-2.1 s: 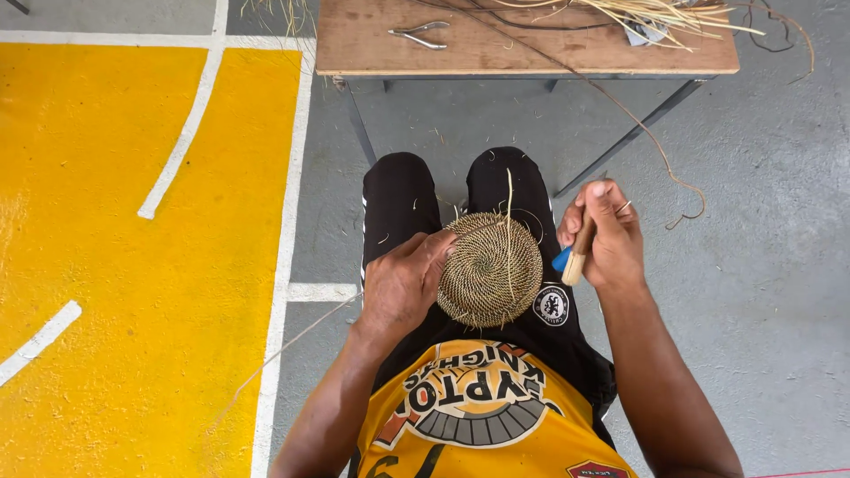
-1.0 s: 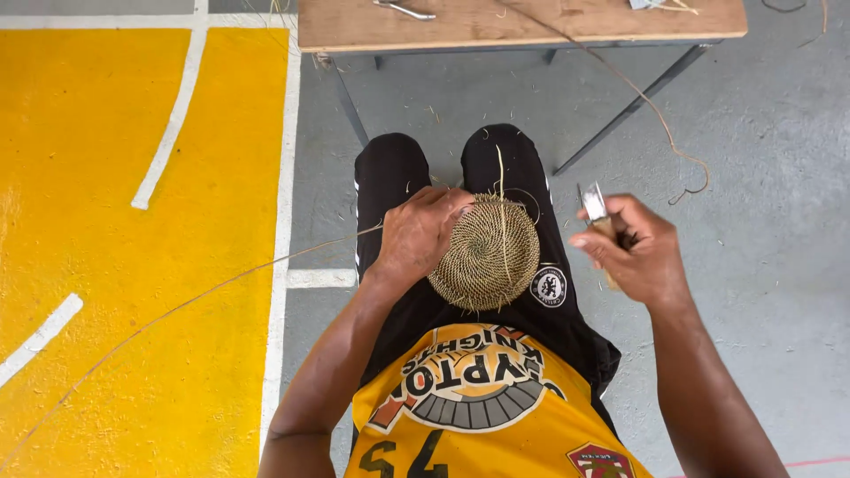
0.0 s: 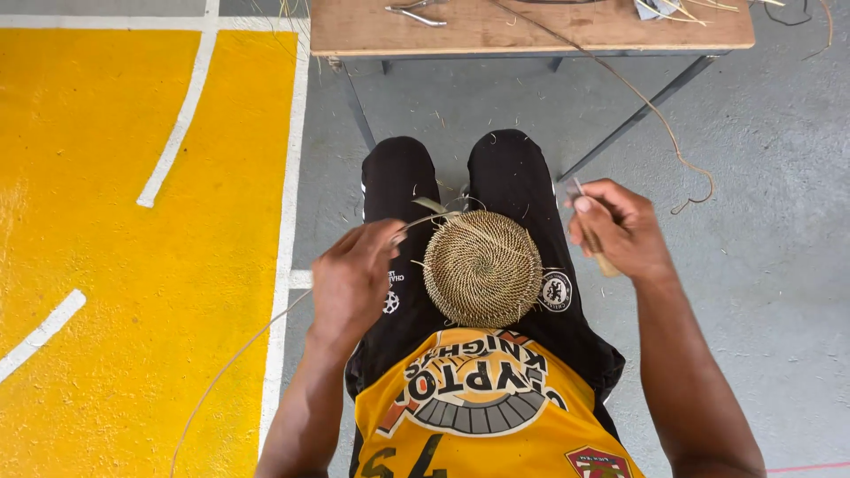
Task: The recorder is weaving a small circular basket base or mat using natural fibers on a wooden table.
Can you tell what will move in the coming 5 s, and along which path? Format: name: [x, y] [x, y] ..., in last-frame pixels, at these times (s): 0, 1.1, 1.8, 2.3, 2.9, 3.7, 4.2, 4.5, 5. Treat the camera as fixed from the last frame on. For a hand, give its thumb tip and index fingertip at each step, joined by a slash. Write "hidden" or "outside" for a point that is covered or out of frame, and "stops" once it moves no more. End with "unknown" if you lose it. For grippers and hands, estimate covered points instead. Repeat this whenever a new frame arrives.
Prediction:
wooden-handled knife: [590, 231] [554, 240] [632, 218] [537, 246] [544, 249] [544, 253] [534, 252] [542, 245] [556, 242]
long thin brown reed: [272, 321] [311, 339] [278, 356] [282, 359] [297, 355] [310, 361] [301, 366] stops
left hand: [390, 236]/[398, 223] [501, 244]/[506, 237] [450, 246]/[459, 240] [491, 245]/[495, 244] [497, 254]/[502, 251] [480, 250]/[484, 243] [489, 259]/[496, 252] [484, 261]/[490, 255] [466, 263]/[474, 258]
right hand: [578, 201]/[567, 207] [535, 237]/[540, 217] [615, 198]/[622, 191] [519, 250]/[520, 217] [528, 249]/[532, 226] [528, 254]/[526, 216] [517, 253]/[519, 230] [524, 247]/[526, 226] [555, 231]/[558, 214]

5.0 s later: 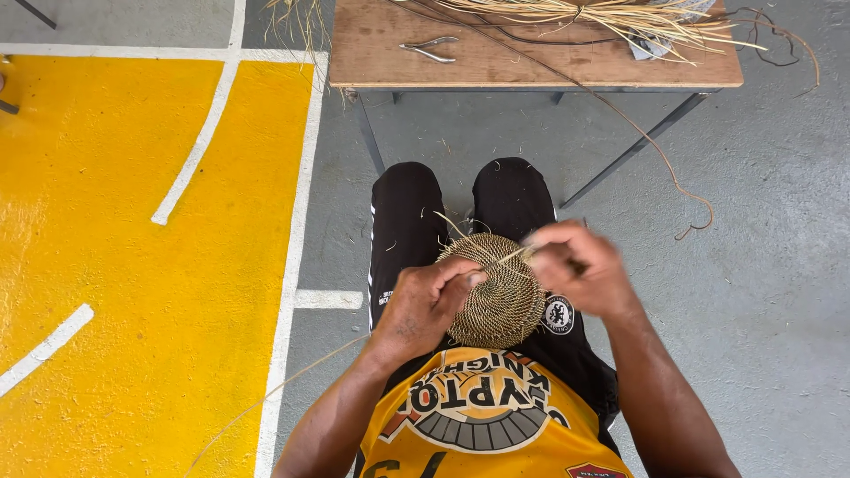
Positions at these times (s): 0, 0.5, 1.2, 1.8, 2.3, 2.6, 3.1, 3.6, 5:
wooden-handled knife: [555, 260] [535, 267] [642, 231] [568, 254] [503, 258] [514, 255] [548, 231] [518, 259] [575, 146]
long thin brown reed: [305, 370] [307, 367] [279, 367] [274, 370] [292, 372] [288, 376] [298, 373] [296, 380] [267, 374]
left hand: [468, 279]/[476, 275] [470, 273]/[477, 268] [436, 272]/[443, 272] [433, 279]/[443, 278] [456, 263]/[465, 261] [462, 269]/[470, 267] [445, 268]/[451, 267] [465, 276]/[474, 277] [402, 273]/[410, 271]
right hand: [554, 250]/[556, 233] [517, 270]/[518, 240] [620, 210]/[624, 196] [557, 248]/[549, 233] [489, 264]/[488, 239] [498, 258]/[497, 238] [544, 228]/[544, 205] [501, 264]/[505, 244] [561, 116]/[569, 110]

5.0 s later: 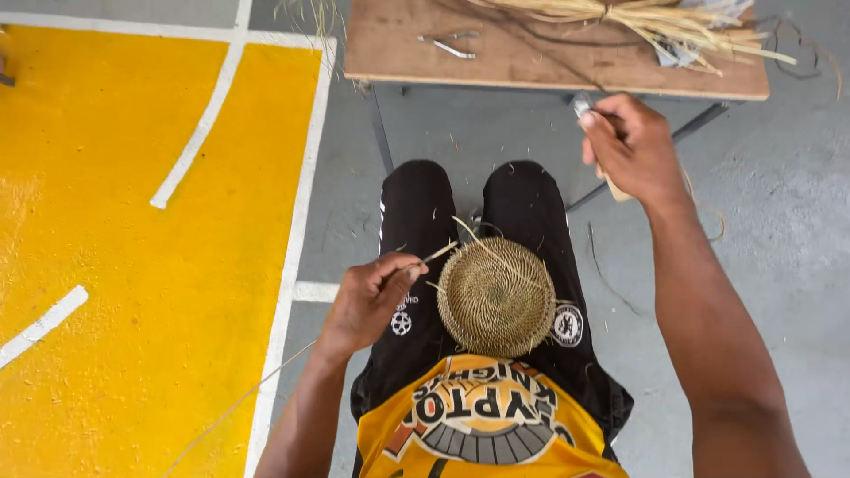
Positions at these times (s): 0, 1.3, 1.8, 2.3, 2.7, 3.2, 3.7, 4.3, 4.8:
round woven basket base: [495, 296] [495, 296] [496, 265] [476, 282] [480, 283] [486, 287] [486, 286] [497, 284] [495, 281]
wooden-handled knife: [600, 147] [573, 43] stops
long thin brown reed: [272, 373] [318, 326] [312, 360] [278, 302] [300, 260] [287, 268] [282, 274] [290, 281] [289, 273]
left hand: [414, 273]/[422, 271] [457, 231]/[460, 229] [420, 266]/[422, 255] [464, 236]/[470, 226] [470, 246]/[468, 239] [475, 249]/[475, 243] [474, 251]/[477, 242] [479, 258]/[479, 247] [478, 258]/[478, 247]
right hand: [587, 115]/[595, 109] [579, 238]/[580, 241] [528, 250]/[529, 238] [506, 249]/[501, 234] [503, 252]/[498, 237] [502, 255]/[500, 241] [500, 255]/[504, 252] [537, 202]/[537, 190] [532, 222]/[532, 213]

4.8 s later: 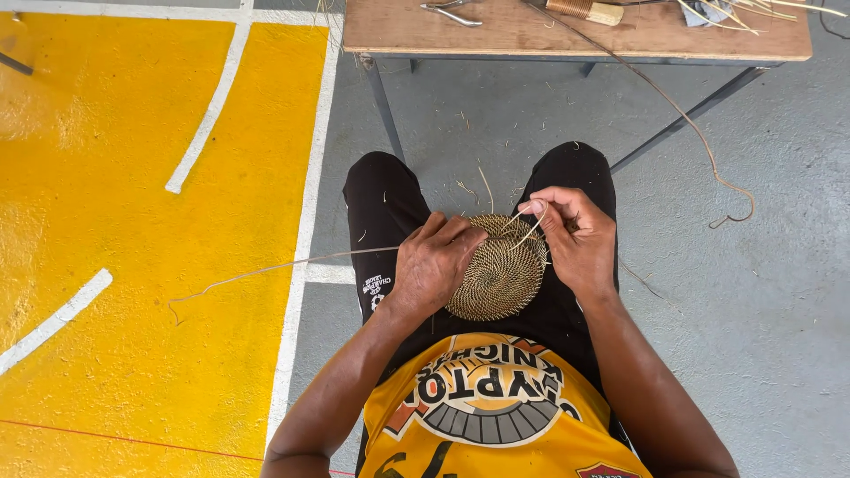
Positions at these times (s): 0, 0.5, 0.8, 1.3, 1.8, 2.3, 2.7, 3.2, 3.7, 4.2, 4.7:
long thin brown reed: [290, 263] [289, 266] [287, 268] [289, 267] [288, 264] [289, 265] [290, 271] [282, 291] [286, 303] stops
left hand: [480, 245]/[480, 234] [479, 245]/[478, 234] [476, 245]/[478, 234] [477, 245]/[477, 234] [479, 245]/[480, 234] [476, 242]/[475, 230] [475, 234]/[470, 227] [471, 236]/[468, 226] [465, 230]/[464, 225] [464, 232]/[465, 224] [464, 240]/[466, 230]
right hand: [535, 207]/[534, 198] [533, 210]/[532, 205] [535, 210]/[534, 207] [506, 233]/[505, 222] [512, 227]/[510, 224] [501, 228]/[499, 222] [493, 223]/[493, 221] [503, 236]/[496, 220] [489, 239]/[498, 235] [480, 264]/[486, 266] [494, 237]/[490, 229]

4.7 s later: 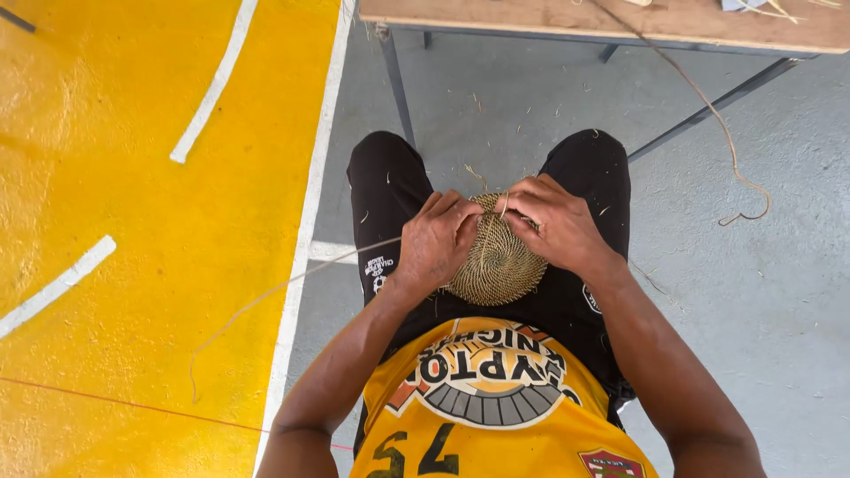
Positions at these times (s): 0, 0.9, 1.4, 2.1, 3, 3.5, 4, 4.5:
long thin brown reed: [291, 281] [298, 300] [299, 296] [297, 303] stops
right hand: [504, 222]/[501, 212] [502, 220]/[502, 210] [481, 270]/[485, 262] [474, 320]/[467, 313] [504, 204]/[503, 191] [501, 207]/[496, 201] stops

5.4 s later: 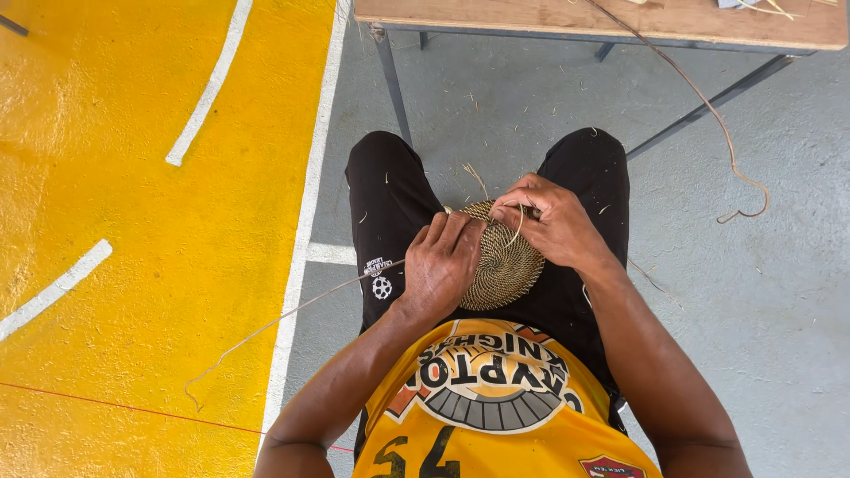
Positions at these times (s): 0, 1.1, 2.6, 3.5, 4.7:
long thin brown reed: [295, 309] [292, 313] [284, 295] [286, 298] [287, 309]
right hand: [493, 216]/[493, 211] [494, 211]/[492, 206] [496, 221]/[499, 212] [482, 273]/[490, 240] [500, 205]/[498, 194]

